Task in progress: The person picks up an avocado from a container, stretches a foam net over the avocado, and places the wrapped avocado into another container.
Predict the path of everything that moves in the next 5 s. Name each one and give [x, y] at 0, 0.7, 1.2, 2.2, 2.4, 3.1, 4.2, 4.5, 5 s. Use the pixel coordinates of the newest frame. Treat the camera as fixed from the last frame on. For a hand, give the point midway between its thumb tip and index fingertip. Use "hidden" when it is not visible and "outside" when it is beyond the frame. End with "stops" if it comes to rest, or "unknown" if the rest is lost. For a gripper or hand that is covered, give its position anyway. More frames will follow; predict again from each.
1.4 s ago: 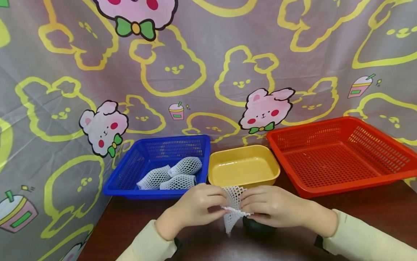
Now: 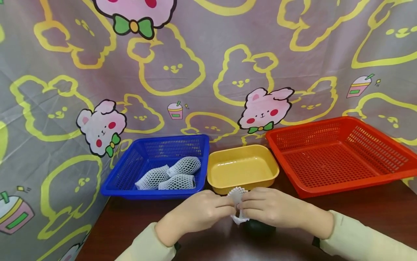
white foam net sleeve: [238, 205] [231, 205] [234, 206] [224, 192] [222, 192] [221, 208] [224, 214] stops
left hand: [233, 212] [218, 205] [232, 198] [232, 192] [229, 193] [227, 209] [226, 219] [228, 219] [230, 221]
right hand: [243, 214] [247, 213] [243, 210] [242, 202] [245, 201] [254, 211] [254, 222] stops

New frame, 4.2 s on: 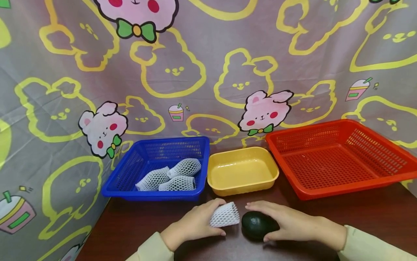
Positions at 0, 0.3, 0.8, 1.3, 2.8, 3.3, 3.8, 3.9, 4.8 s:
dark green avocado: [259, 225] [258, 225] [258, 225] [259, 219] [249, 219] [248, 219] [248, 222] [248, 222] [245, 224]
white foam net sleeve: [224, 215] [225, 217] [226, 218] [226, 217] [235, 217] [239, 219] [238, 221] stops
left hand: [226, 220] [228, 220] [230, 222] [229, 221] [243, 221] [246, 223] [245, 224] stops

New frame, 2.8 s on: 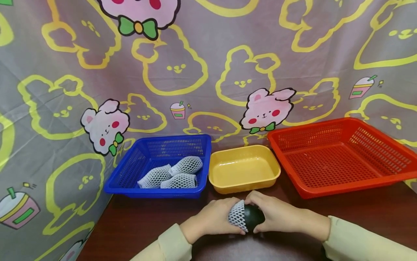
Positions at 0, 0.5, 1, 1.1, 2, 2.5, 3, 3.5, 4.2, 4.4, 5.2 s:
dark green avocado: [250, 217] [249, 218] [249, 220] [250, 220] [246, 222] [246, 221] [242, 222] [237, 222] stops
left hand: [245, 219] [247, 221] [246, 222] [245, 222] [245, 224] [246, 224] [228, 220] [232, 223] [233, 219] [229, 220] [234, 222]
right hand: [249, 220] [249, 223] [251, 222] [252, 223] [254, 229] [254, 230] [257, 230] [252, 231] [253, 226] [252, 228] [253, 231]

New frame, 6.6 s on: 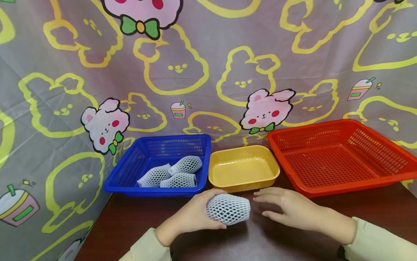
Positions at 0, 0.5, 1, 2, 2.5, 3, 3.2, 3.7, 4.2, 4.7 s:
dark green avocado: [227, 209] [223, 205] [226, 202] [204, 175] [181, 164] [159, 167] [155, 171] [158, 175] [159, 176] hidden
white foam net sleeve: [228, 209] [224, 205] [227, 202] [205, 175] [182, 163] [160, 166] [156, 171] [158, 175] [160, 176] hidden
left hand: [227, 210] [223, 206] [226, 202] [205, 176] [180, 165] [159, 167] [154, 172] [154, 176] [155, 178] unknown
right hand: [258, 209] [268, 196] [284, 179] [311, 152] [316, 152] [317, 153] [317, 153] [315, 155] [310, 156] unknown

